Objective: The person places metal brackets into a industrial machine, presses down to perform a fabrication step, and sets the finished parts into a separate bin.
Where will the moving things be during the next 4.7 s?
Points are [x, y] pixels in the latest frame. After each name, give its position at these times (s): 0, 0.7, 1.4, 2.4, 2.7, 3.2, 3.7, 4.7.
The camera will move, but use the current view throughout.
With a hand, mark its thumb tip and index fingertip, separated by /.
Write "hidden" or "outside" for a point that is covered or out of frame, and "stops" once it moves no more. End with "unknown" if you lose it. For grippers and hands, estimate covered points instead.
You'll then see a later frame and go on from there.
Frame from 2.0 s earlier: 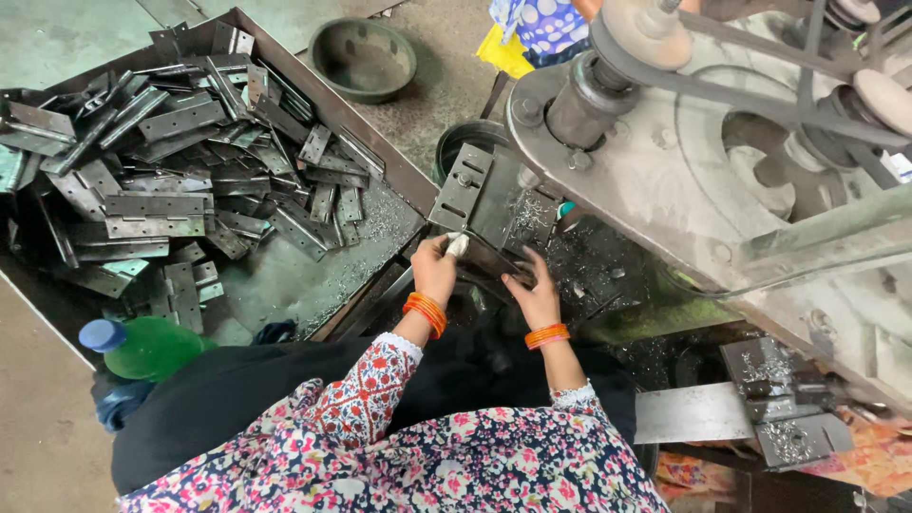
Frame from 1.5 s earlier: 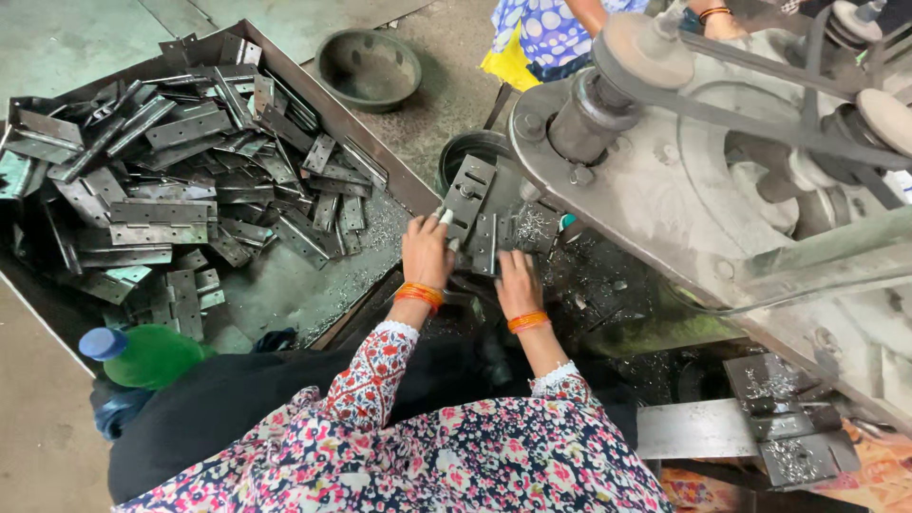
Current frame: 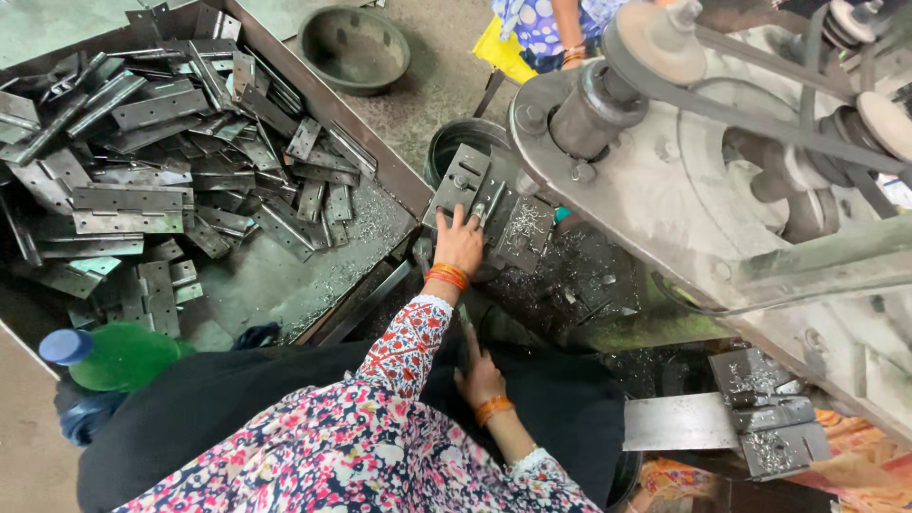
steel hinge: [489, 205] [491, 196] [495, 194] [503, 179] stops
bent metal lever with black grip: [466, 325] [463, 321] [460, 318] [464, 312] [466, 301] [460, 294] [462, 295] [467, 297]
left hand: [478, 237]/[477, 225] [485, 230]/[481, 223] [483, 232]/[481, 226] [482, 226]/[483, 208] [358, 240]/[351, 216] [249, 251]/[213, 234] [207, 253]/[201, 247] [199, 252]/[197, 233]
right hand: [456, 371]/[475, 323] [458, 365]/[483, 324] [453, 372]/[477, 328] [460, 363]/[484, 320] [476, 347]/[489, 308] [471, 337]/[480, 307] [466, 341]/[476, 311] [467, 345]/[475, 314]

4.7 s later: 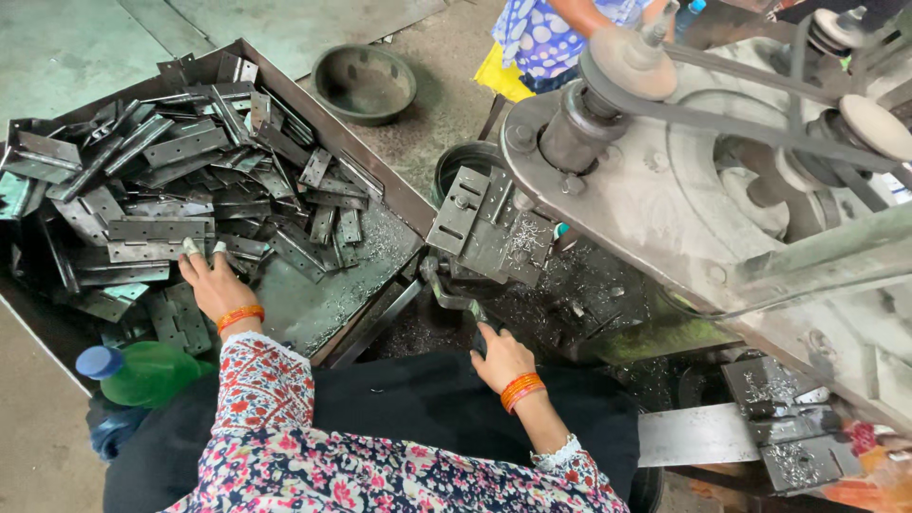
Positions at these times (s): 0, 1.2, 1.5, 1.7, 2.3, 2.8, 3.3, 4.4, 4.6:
steel hinge: hidden hidden [248, 258] [323, 240] [486, 244] [481, 242] [482, 237] stops
bent metal lever with black grip: [472, 306] [474, 306] [475, 306] [476, 304] [476, 304] [474, 303] [472, 305] [471, 328] [472, 324]
left hand: [222, 270]/[220, 253] [239, 267]/[242, 253] [262, 260]/[270, 249] [320, 239]/[336, 224] [464, 288]/[489, 273] [453, 269]/[462, 258] [463, 265]/[463, 259] [463, 261]/[473, 252] [465, 261]/[472, 250]
right hand: [473, 354]/[482, 323] [474, 354]/[482, 324] [474, 352]/[483, 323] [472, 351]/[482, 320] [471, 346]/[481, 318] [467, 348]/[489, 303] [471, 346]/[496, 310] [464, 378]/[485, 338] [469, 373]/[490, 330]

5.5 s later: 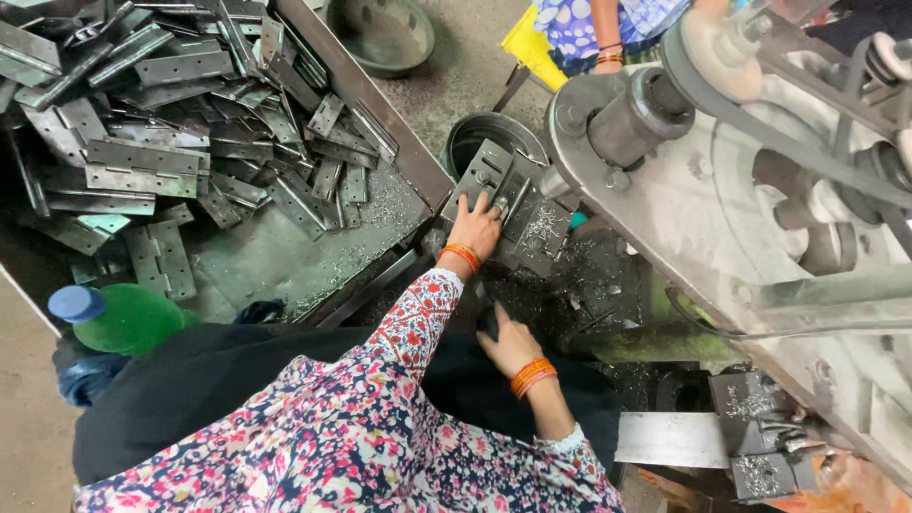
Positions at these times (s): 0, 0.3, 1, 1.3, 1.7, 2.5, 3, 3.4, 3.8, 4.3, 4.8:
steel hinge: [513, 201] [516, 196] [519, 185] [525, 178] [516, 198] [503, 240] [528, 264] [509, 244] [500, 221] [506, 217] [504, 207]
bent metal lever with black grip: [480, 292] [469, 317] [475, 304] [470, 312] [484, 301] [489, 299] [489, 300] [489, 300] [489, 300] [476, 313] [478, 302]
left hand: [493, 228]/[494, 221] [498, 220]/[499, 214] [503, 205]/[502, 200] [509, 201]/[509, 196] [498, 228]/[494, 222] [481, 264]/[488, 248] [498, 251]/[500, 237] [463, 244]/[470, 208] [479, 260]/[484, 247] [487, 250]/[487, 241] [486, 237]/[484, 231]
right hand: [479, 337]/[499, 299] [457, 368]/[483, 325] [468, 354]/[492, 312] [467, 363]/[485, 323] [479, 350]/[497, 310] [476, 341]/[496, 305] [544, 285]/[556, 269] [513, 280]/[518, 273] [495, 307]/[508, 283] [461, 368]/[491, 324] [470, 350]/[493, 310]

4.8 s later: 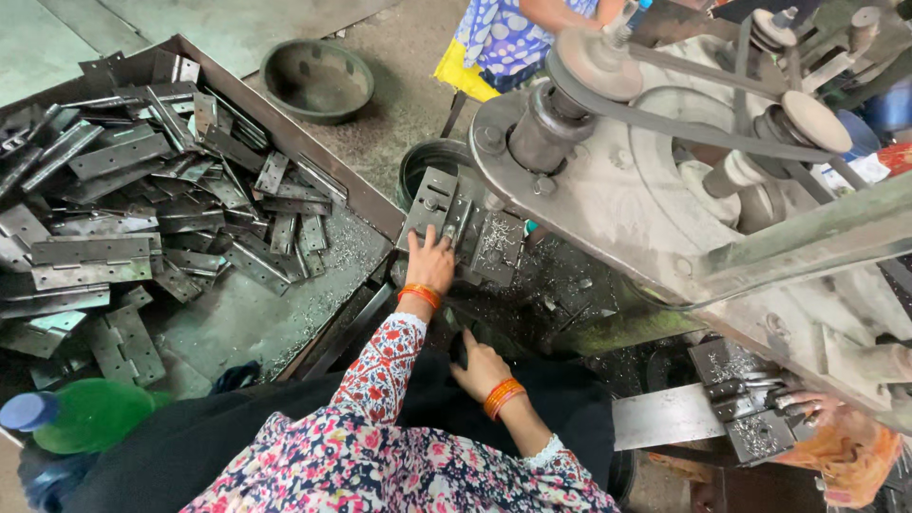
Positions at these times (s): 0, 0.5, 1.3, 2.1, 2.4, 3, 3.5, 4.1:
steel hinge: [460, 225] [465, 214] [469, 210] [460, 201] stops
steel hinge: [125, 348] [125, 348] [125, 348] [125, 348] [125, 348] [129, 313] [180, 325] [277, 247]
left hand: [448, 256]/[446, 251] [457, 247]/[455, 234] [462, 251]/[458, 245] [425, 240]/[428, 217] [269, 274]/[259, 255] [180, 317]/[123, 308] [216, 299]/[208, 292] [290, 260]/[276, 234]

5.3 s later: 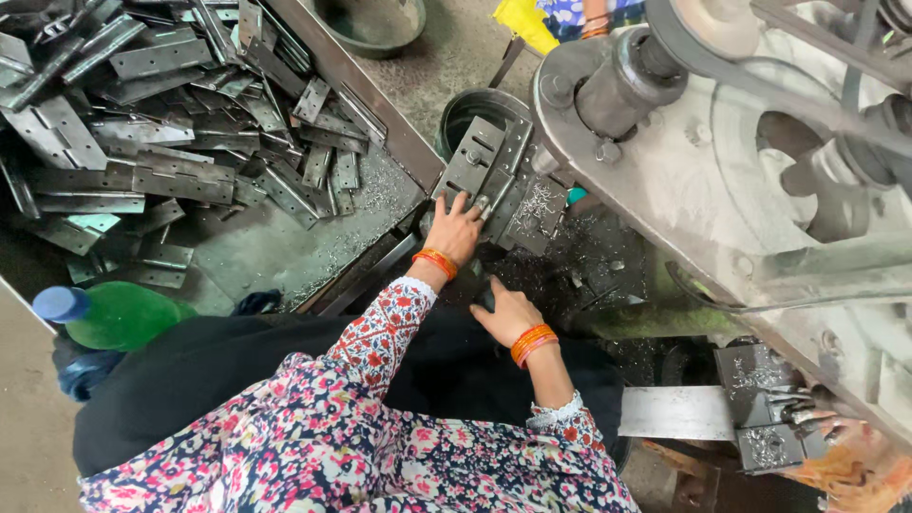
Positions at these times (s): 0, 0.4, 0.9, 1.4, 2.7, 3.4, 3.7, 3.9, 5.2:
steel hinge: [492, 200] [486, 189] [488, 195] [485, 196] [492, 181] [500, 173] [501, 171] [497, 177] [504, 176]
bent metal lever with black grip: [477, 271] [468, 287] [475, 277] [475, 281] [465, 299] [470, 292] [474, 284] [475, 274] [476, 293]
left hand: [474, 230]/[478, 219] [477, 229]/[477, 221] [479, 231]/[476, 223] [478, 233]/[476, 226] [485, 213]/[482, 207] [493, 214]/[491, 205] [492, 209]/[491, 200] [488, 215]/[488, 206] [494, 209]/[494, 202]
right hand: [473, 309]/[495, 273] [463, 340]/[486, 295] [473, 323]/[495, 279] [471, 329]/[495, 284] [456, 349]/[477, 306] [462, 342]/[484, 296] [469, 333]/[488, 285] [477, 320]/[490, 279] [472, 346]/[491, 302]

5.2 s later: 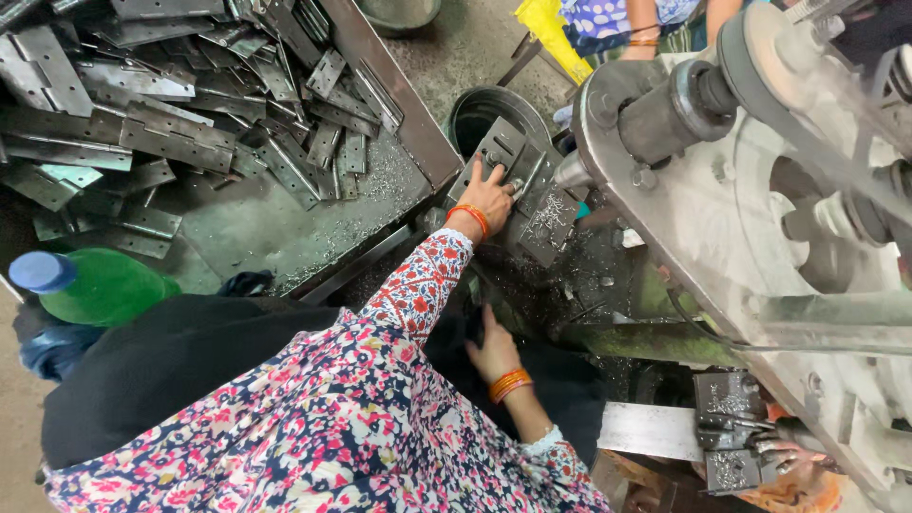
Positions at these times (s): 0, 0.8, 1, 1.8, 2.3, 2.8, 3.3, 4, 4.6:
steel hinge: [529, 177] [532, 168] [530, 170] [535, 162] [519, 174] [508, 212] [513, 251] [512, 207] [507, 195]
left hand: [504, 207]/[504, 199] [506, 205]/[509, 195] [503, 206]/[503, 198] [514, 191]/[511, 185] [495, 214]/[491, 206] [481, 244]/[481, 231] [493, 237]/[492, 222] [478, 239]/[490, 211] [486, 229]/[485, 215]
right hand: [466, 343]/[490, 300] [453, 345]/[479, 305] [452, 344]/[476, 304] [451, 342]/[475, 301] [471, 324]/[491, 282] [470, 327]/[493, 284] [510, 284]/[546, 254] [502, 252]/[505, 238] [466, 338]/[493, 294]

